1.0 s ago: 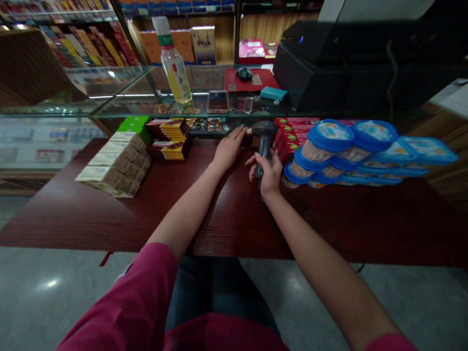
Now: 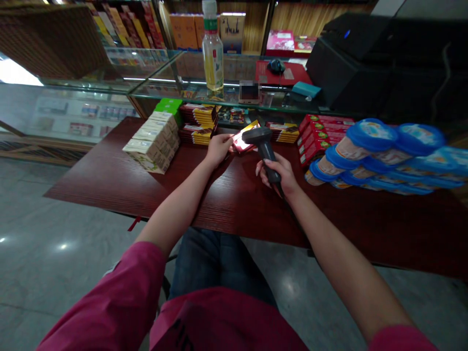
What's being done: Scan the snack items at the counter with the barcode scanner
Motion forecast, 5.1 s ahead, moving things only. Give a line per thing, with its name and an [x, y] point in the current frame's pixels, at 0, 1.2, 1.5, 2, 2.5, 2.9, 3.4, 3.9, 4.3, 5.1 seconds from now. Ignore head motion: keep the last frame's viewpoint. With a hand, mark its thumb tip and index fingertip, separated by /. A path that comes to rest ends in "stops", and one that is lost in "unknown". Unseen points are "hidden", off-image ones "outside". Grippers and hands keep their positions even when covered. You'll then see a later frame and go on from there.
black barcode scanner: [265, 147] [281, 144] [290, 137] [302, 135] [258, 149] [258, 151] [264, 145] [277, 142] [295, 136] [277, 138]
yellow and brown snack packet: [245, 137] [198, 129] [197, 128] [197, 128] [197, 128] [197, 128] hidden hidden hidden hidden
yellow and brown snack packet: [283, 127] hidden hidden [275, 127] [233, 141] [232, 142] [205, 130] [199, 126] stops
yellow and brown snack packet: hidden hidden hidden hidden [283, 125] [283, 125] [283, 125] [283, 125] [283, 125] [248, 128]
left hand: [235, 138]/[240, 140] [196, 143]/[202, 128] [246, 147]/[255, 132] [260, 132]/[267, 126] [224, 140]/[228, 140] [224, 139]/[229, 140] [190, 133]/[199, 129] [200, 142]/[206, 128] [229, 142]/[237, 124] [235, 135]/[238, 132]
right hand: [263, 160]/[262, 158] [276, 150]/[278, 156] [280, 147]/[284, 150] [294, 141]/[292, 148] [260, 162]/[257, 162] [260, 163]/[254, 159] [266, 156]/[262, 160] [273, 152]/[274, 157] [285, 144]/[289, 148] [276, 151]/[272, 152]

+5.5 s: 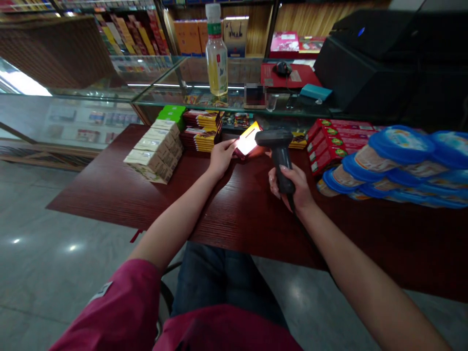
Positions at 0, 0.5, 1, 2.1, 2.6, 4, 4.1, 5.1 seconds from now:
black barcode scanner: [280, 152] [284, 152] [282, 153] [313, 147] [281, 153] [285, 151] [288, 152] [307, 143]
yellow and brown snack packet: [248, 139] [237, 122] [204, 130] [201, 130] [201, 130] hidden hidden hidden
yellow and brown snack packet: [298, 134] hidden hidden [288, 137] [245, 141] [206, 128] [202, 128] [198, 127]
yellow and brown snack packet: hidden hidden hidden hidden [302, 140] hidden hidden [277, 133]
left hand: [237, 143]/[242, 140] [220, 134]/[227, 126] [194, 142]/[198, 123] [275, 143]/[285, 136] [233, 143]/[236, 141] [207, 144]/[213, 131] [204, 145]/[209, 130] [263, 138]/[268, 135]
right hand: [278, 165]/[276, 167] [284, 163]/[278, 166] [281, 162]/[279, 169] [310, 149]/[303, 157] [284, 165]/[275, 165] [285, 161]/[282, 168] [285, 159]/[284, 167] [303, 150]/[297, 155]

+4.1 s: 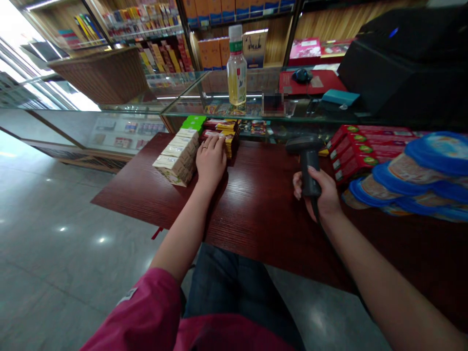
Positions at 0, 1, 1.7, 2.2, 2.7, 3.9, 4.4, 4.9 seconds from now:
black barcode scanner: [309, 159] [330, 150] [290, 164] [294, 161] [303, 159] [336, 148] [296, 161] [304, 158]
yellow and brown snack packet: hidden [297, 140] [265, 151] [227, 135] [221, 132] [216, 133] stops
yellow and brown snack packet: hidden hidden [319, 150] [319, 150] [319, 150] [296, 138] [264, 150] [264, 139]
left hand: [222, 151]/[228, 137] [282, 145]/[287, 142] [253, 150]/[258, 152] [209, 142]/[219, 134] [217, 151]/[226, 135] [284, 141]/[287, 142] [257, 152]/[259, 152] [252, 148]/[255, 142]
right hand: [306, 167]/[304, 174] [325, 158]/[319, 163] [293, 177]/[286, 175] [297, 172]/[291, 178] [304, 168]/[299, 176] [334, 154]/[322, 162] [303, 173]/[295, 176] [310, 167]/[302, 176]

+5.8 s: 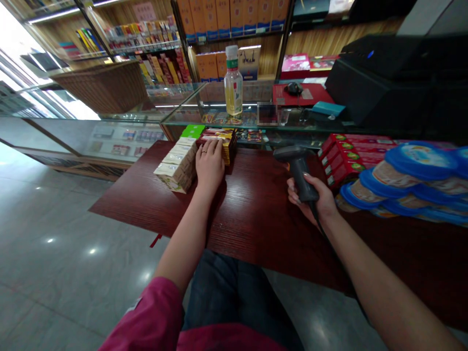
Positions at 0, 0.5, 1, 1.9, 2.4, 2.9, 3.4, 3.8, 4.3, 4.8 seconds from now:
black barcode scanner: [298, 166] [305, 164] outside [294, 196] [289, 198] [286, 202] [287, 201] [286, 203] [299, 202] [454, 246]
snack cup with round blue lid: [407, 166] [407, 166] [409, 166] [248, 167] [251, 169] [230, 172] [215, 171] [211, 169] [207, 163] [205, 164]
left hand: [220, 157]/[225, 140] [239, 159]/[242, 139] [405, 179]/[390, 131] [248, 159]/[247, 166] [250, 163]/[247, 155] [230, 166]/[226, 161] [221, 176]/[213, 163] [212, 178]/[219, 164] [213, 176]/[214, 157] [355, 195]/[374, 159]
right hand: [301, 174]/[293, 177] [299, 187]/[300, 175] [433, 304]/[435, 282] [290, 213]/[283, 200] [284, 215]/[277, 201] [284, 218]/[279, 209] [284, 218]/[277, 208] [282, 219]/[281, 217] [294, 219]/[289, 211] [407, 255]/[412, 249]

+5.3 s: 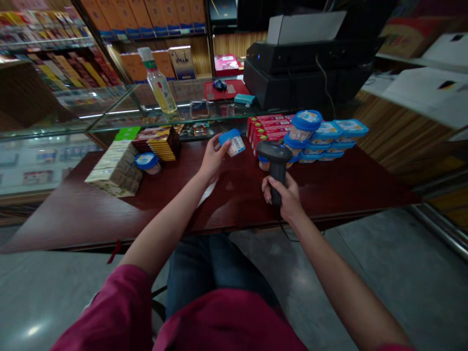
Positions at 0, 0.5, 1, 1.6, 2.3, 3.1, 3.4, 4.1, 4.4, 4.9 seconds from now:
black barcode scanner: [276, 165] [220, 171] [219, 173] [220, 173] [267, 169] [243, 169] [215, 169] stops
snack cup with round blue lid: [233, 143] [195, 158] [192, 160] [167, 163] stops
snack cup with round blue lid: [264, 162] [264, 162] [264, 162] [264, 162] [238, 159] [209, 156] [194, 155] [195, 158] [151, 150] [138, 153]
left hand: [228, 140]/[223, 134] [192, 153]/[189, 150] [194, 161]/[188, 151] [165, 169]/[169, 160] [220, 174]/[219, 152] [205, 152]/[206, 145] [187, 152]/[189, 146] [189, 154]/[188, 147] [158, 155]/[141, 145] [143, 156]/[129, 149]
right hand: [266, 177]/[269, 175] [216, 179]/[220, 180] [215, 180]/[219, 179] [214, 183]/[218, 180] [256, 184]/[260, 181] [236, 183]/[239, 178] [209, 182]/[214, 179] stops

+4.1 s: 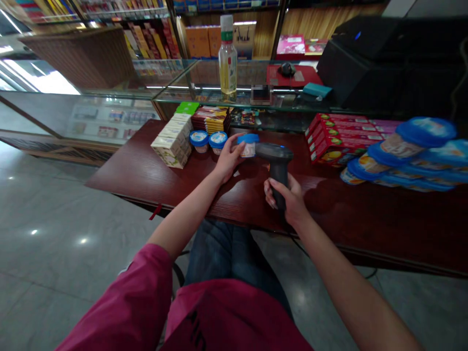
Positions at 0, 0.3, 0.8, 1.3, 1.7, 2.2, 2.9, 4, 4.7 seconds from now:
black barcode scanner: [278, 166] [277, 165] [277, 166] [278, 166] [279, 164] [368, 188] [349, 178] [293, 173] [290, 173]
snack cup with round blue lid: [248, 146] [211, 128] [194, 129] stops
snack cup with round blue lid: [415, 138] [415, 138] [415, 138] [415, 138] [415, 138] [415, 138] [297, 131] [246, 146] [214, 130]
left hand: [244, 140]/[243, 133] [217, 135]/[204, 122] [199, 133]/[190, 123] [202, 129]/[195, 121] [209, 135]/[196, 122] [349, 143]/[351, 110] [294, 124]/[295, 115] [250, 152]/[239, 134] [222, 136]/[218, 122]
right hand: [268, 180]/[271, 174] [267, 180]/[271, 176] [267, 180]/[270, 174] [268, 180]/[273, 180] [270, 179]/[272, 174] [338, 196]/[348, 192] [332, 191]/[327, 182] [290, 179]/[282, 175] [286, 181]/[283, 180]

